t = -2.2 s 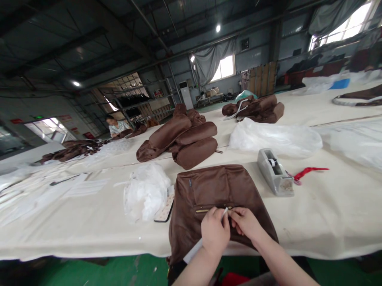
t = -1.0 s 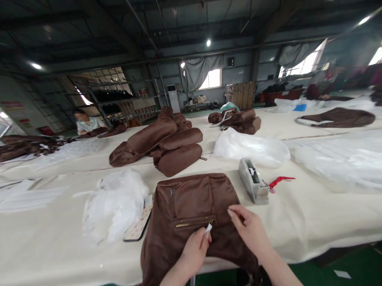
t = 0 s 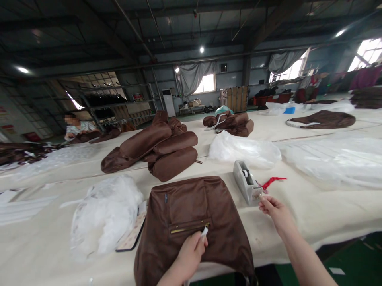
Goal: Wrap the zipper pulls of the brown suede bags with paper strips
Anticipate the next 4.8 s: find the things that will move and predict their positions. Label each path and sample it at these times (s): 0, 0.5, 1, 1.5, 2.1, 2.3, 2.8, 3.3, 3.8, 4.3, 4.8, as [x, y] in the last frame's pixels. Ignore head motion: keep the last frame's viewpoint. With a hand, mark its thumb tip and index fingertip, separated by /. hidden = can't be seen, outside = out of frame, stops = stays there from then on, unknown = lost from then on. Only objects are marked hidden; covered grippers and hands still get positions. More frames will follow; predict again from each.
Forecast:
brown suede bag: [191, 220] [194, 220] [197, 217] [198, 217] [198, 219] [198, 219] [198, 219] [198, 221] [198, 222] [201, 222] [205, 220]
long white paper strip: [205, 232] [205, 233] [206, 234] [191, 277] outside [206, 237] [208, 239] outside outside [217, 277] [217, 277]
piece of clear tape: [261, 194] [260, 201] [206, 238] [206, 240] [209, 241] hidden hidden hidden hidden hidden hidden
left hand: [208, 236]/[205, 248] [204, 238]/[206, 249] [204, 241]/[208, 250] [203, 228]/[203, 243] [207, 237]/[209, 257] [203, 240]/[206, 253] [202, 253]/[205, 247] [206, 246]/[206, 258] [207, 252]/[209, 270] [142, 225]/[146, 233] [144, 227]/[148, 233]
right hand: [260, 197]/[260, 202] [262, 201]/[263, 204] [203, 237]/[210, 246] [205, 242]/[207, 246] [205, 242]/[210, 254] [206, 242]/[211, 251] [205, 242]/[211, 255] [206, 245]/[211, 257] [206, 242]/[211, 254] [236, 217]/[242, 213] [220, 211]/[217, 213]

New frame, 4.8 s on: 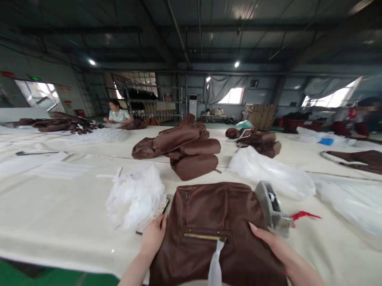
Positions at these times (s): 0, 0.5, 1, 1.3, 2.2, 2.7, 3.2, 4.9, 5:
brown suede bag: [216, 230] [224, 224] [281, 108] [259, 141] stops
brown suede bag: [196, 167] [196, 167] [196, 167] [196, 167] [199, 166] [206, 176] [226, 218] hidden hidden
left hand: [165, 217]/[167, 223] [169, 223]/[170, 230] [167, 223]/[169, 228] [167, 222]/[169, 227] [166, 228]/[169, 228] [165, 225]/[168, 228] [166, 223]/[167, 229] [168, 226]/[168, 228] [168, 227]/[167, 228]
right hand: [251, 226]/[243, 227] [264, 231]/[249, 234] [317, 90]/[303, 102] [275, 150]/[273, 153] [184, 175]/[177, 162] [206, 192]/[203, 190] [230, 254]/[236, 241] unknown

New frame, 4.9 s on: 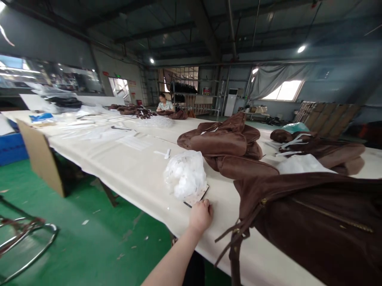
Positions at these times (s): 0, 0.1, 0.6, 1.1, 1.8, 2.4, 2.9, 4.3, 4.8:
short white paper strip: hidden hidden hidden hidden hidden hidden [177, 195] [272, 242] [265, 233]
left hand: [209, 206]/[208, 208] [209, 207]/[208, 208] [210, 204]/[208, 208] [191, 194]/[192, 194] [173, 196]/[174, 195] [175, 197]/[177, 195] [177, 198]/[178, 200] [276, 248]/[271, 243] [266, 232]/[266, 234]

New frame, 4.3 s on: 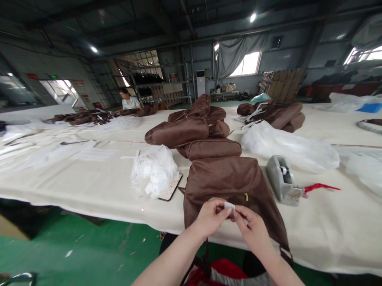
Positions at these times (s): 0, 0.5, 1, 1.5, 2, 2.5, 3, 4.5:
brown suede bag: [230, 191] [226, 189] [226, 189] [226, 190] [226, 190] [225, 189] [225, 189] [221, 189]
short white paper strip: [229, 207] [229, 200] [229, 201] [237, 200] [238, 201] [239, 203] [240, 203] [240, 198]
left hand: [231, 211]/[230, 207] [230, 199]/[230, 200] [229, 200]/[229, 202] [240, 204]/[241, 206] [238, 198]/[240, 203] [239, 198]/[241, 202] [240, 199]/[240, 203] [238, 206]/[238, 203]
right hand: [234, 213]/[228, 211] [250, 199]/[252, 198] [245, 196]/[244, 200] [244, 203]/[241, 199] [244, 206]/[239, 200] [245, 201]/[243, 205] [244, 200]/[241, 204] [240, 199]/[239, 204]

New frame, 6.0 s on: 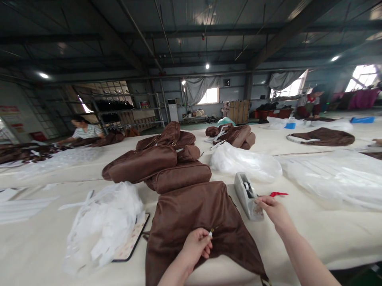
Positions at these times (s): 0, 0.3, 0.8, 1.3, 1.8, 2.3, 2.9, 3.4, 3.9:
piece of clear tape: [255, 199] [262, 206] [261, 214] [213, 234] [213, 235] hidden hidden hidden hidden
left hand: [214, 234]/[211, 240] [214, 232]/[212, 239] [209, 237]/[209, 234] [208, 240]/[209, 232] [209, 239]/[212, 236] [212, 236]/[213, 237] [210, 238]/[212, 232] [212, 235]/[215, 242] [208, 230]/[211, 235]
right hand: [257, 200]/[257, 202] [263, 211]/[263, 214] [261, 216]/[263, 219] [211, 232]/[217, 240] [212, 235]/[216, 241] [212, 236]/[213, 243] [212, 231]/[217, 238] stops

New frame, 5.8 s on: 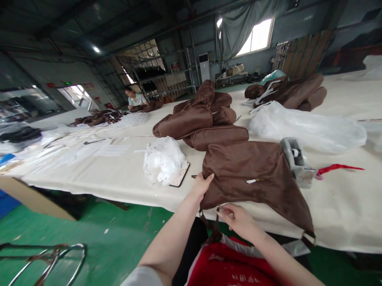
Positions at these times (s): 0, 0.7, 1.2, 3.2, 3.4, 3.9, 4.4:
brown suede bag: [254, 176] [257, 179] [248, 180] [243, 177] stops
left hand: [214, 175]/[208, 175] [230, 202]/[218, 168] [223, 192]/[217, 167] [218, 182]/[217, 165] stops
right hand: [221, 212]/[223, 216] [204, 225]/[202, 230] [232, 198]/[231, 200] [317, 146]/[315, 145] [337, 149]/[338, 150] [347, 142]/[353, 149] [351, 123]/[367, 115]

